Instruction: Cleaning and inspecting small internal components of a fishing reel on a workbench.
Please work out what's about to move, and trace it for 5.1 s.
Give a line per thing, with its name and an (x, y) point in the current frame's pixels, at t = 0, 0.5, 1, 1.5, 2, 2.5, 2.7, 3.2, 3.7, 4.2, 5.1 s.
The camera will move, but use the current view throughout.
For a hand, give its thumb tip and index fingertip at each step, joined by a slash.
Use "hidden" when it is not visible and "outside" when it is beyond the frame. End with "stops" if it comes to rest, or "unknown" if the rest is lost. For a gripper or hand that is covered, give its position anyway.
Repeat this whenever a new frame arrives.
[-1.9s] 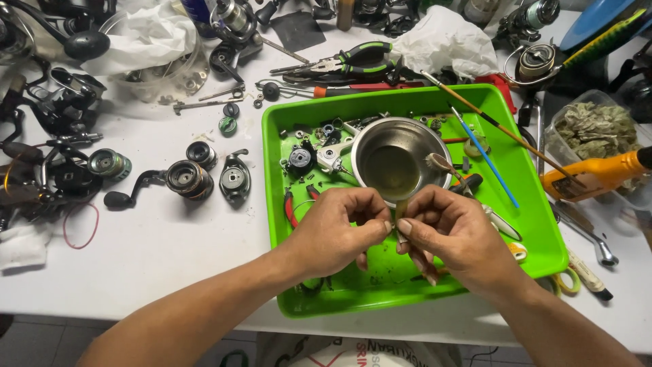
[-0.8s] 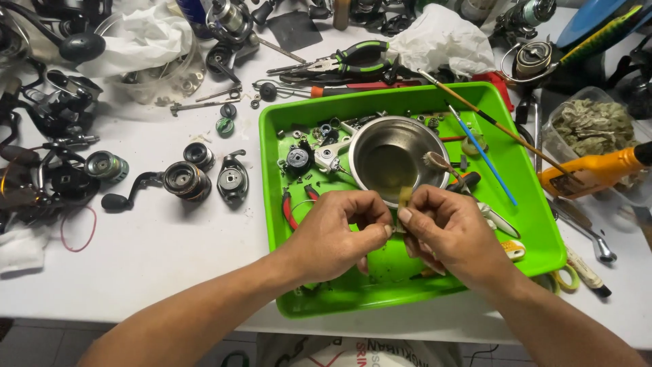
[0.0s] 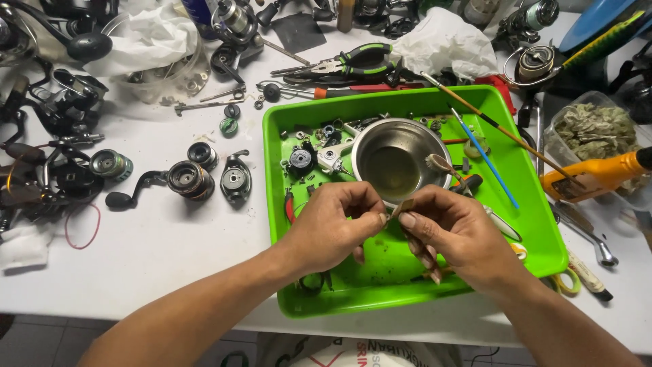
tiny metal reel part: (389, 217) (390, 226) (394, 230) (393, 230) (394, 233) (395, 233) (395, 232) (397, 234) (393, 219) (391, 214) (393, 212)
left hand: (380, 220)/(382, 225) (385, 225)/(384, 231) (386, 234)/(388, 239) (386, 231)/(386, 238) (387, 229)/(386, 236) (388, 230)/(387, 237) (386, 231)/(388, 238) (389, 235)/(390, 241) (390, 223)/(390, 224) (387, 218)/(392, 220) (391, 216)/(390, 221)
right hand: (409, 222)/(400, 219) (393, 230)/(398, 221) (397, 226)/(399, 229) (393, 233)/(394, 236) (393, 234)/(396, 236) (396, 232)/(400, 237) (396, 232)/(400, 238) (396, 230)/(397, 232) (398, 220)/(399, 222) (398, 212)/(401, 209) (396, 213)/(410, 212)

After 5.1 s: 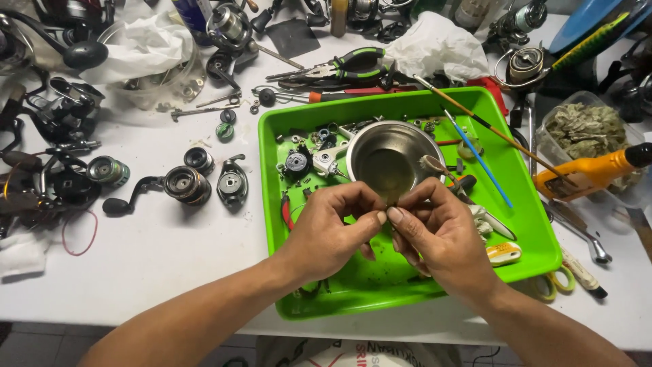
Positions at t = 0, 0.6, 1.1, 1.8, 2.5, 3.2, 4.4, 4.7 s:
small folded olive-brown sandpaper strip: (391, 200) (393, 198) (393, 201) (394, 199) (394, 201) (406, 201) (394, 205) (395, 205)
right hand: (391, 214)/(405, 213) (392, 214)/(406, 213) (394, 217)/(405, 214) (394, 214)/(406, 212) (394, 214)/(409, 211) (407, 207)/(413, 203) (395, 217)/(405, 213) (396, 214)/(407, 212)

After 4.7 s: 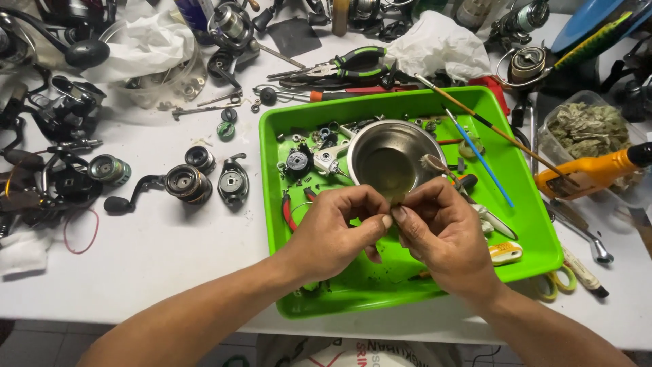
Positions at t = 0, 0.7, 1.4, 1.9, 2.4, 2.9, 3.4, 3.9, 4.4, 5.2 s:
tiny metal reel part: (391, 217) (391, 218) (391, 218) (389, 208) (391, 217) (391, 225) (392, 223) (392, 222) (392, 223) (393, 232)
left hand: (390, 222)/(390, 225) (391, 224)/(390, 229) (390, 221)/(390, 226) (386, 210)/(381, 215) (387, 218)/(383, 227) (387, 226)/(383, 235) (386, 223)/(385, 232) (388, 223)/(384, 228) (389, 223)/(385, 230) (391, 236)/(389, 237)
right hand: (397, 213)/(408, 211) (397, 215)/(407, 212) (397, 218)/(405, 213) (399, 217)/(409, 211) (407, 211)/(408, 207) (396, 224)/(402, 227) (397, 221)/(405, 224) (399, 218)/(408, 223) (396, 220)/(407, 227) (398, 235)/(400, 233)

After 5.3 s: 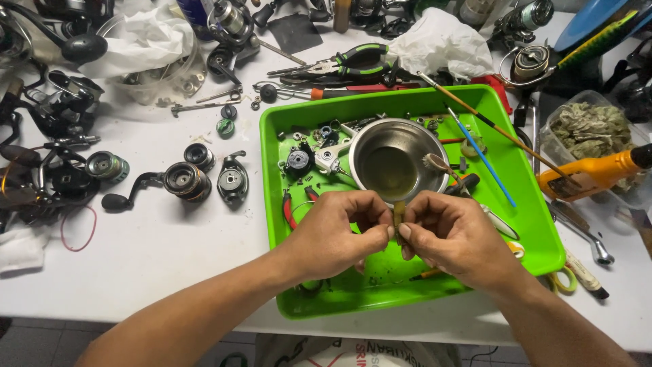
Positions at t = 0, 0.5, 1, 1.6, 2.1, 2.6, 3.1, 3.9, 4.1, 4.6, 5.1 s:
small folded olive-brown sandpaper strip: (398, 215) (408, 208) (402, 204) (396, 204) (396, 204) (397, 206) (398, 207) (413, 195) (406, 202) (399, 200) (401, 198)
tiny metal reel part: (395, 229) (395, 228) (391, 222) (390, 216) (392, 217) (393, 221) (395, 223) (396, 215) stops
left hand: (391, 234)/(391, 235) (390, 232)/(390, 233) (388, 223)/(390, 224) (390, 220)/(389, 226) (391, 221)/(390, 225) (393, 224)/(392, 228) (399, 226)/(396, 231) (394, 217)/(389, 223) (394, 217)/(388, 223) (391, 215)/(392, 220) (391, 218)/(394, 223)
right hand: (400, 232)/(401, 232) (404, 221)/(406, 220) (403, 219)/(406, 210) (396, 215)/(403, 209) (397, 214)/(405, 211) (399, 216)/(404, 210) (401, 216)/(407, 211) (413, 207)/(420, 201) (406, 215)/(410, 207) (399, 213)/(409, 213) (402, 212)/(413, 214)

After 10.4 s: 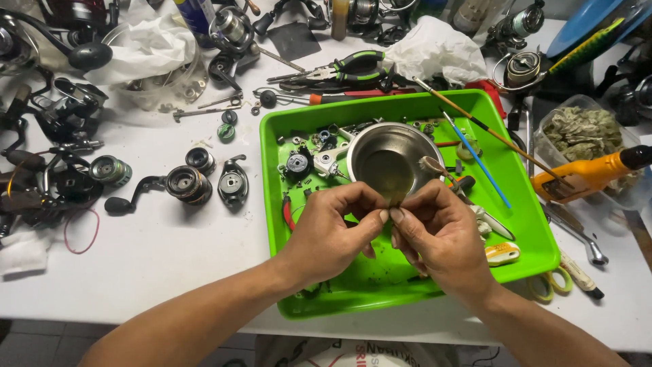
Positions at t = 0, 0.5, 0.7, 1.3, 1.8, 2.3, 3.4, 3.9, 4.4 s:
small folded olive-brown sandpaper strip: (394, 201) (418, 184) (404, 197) (394, 202) stops
right hand: (394, 214)/(406, 214) (415, 197)/(425, 199) (403, 210)/(413, 209) (395, 215)/(408, 214) stops

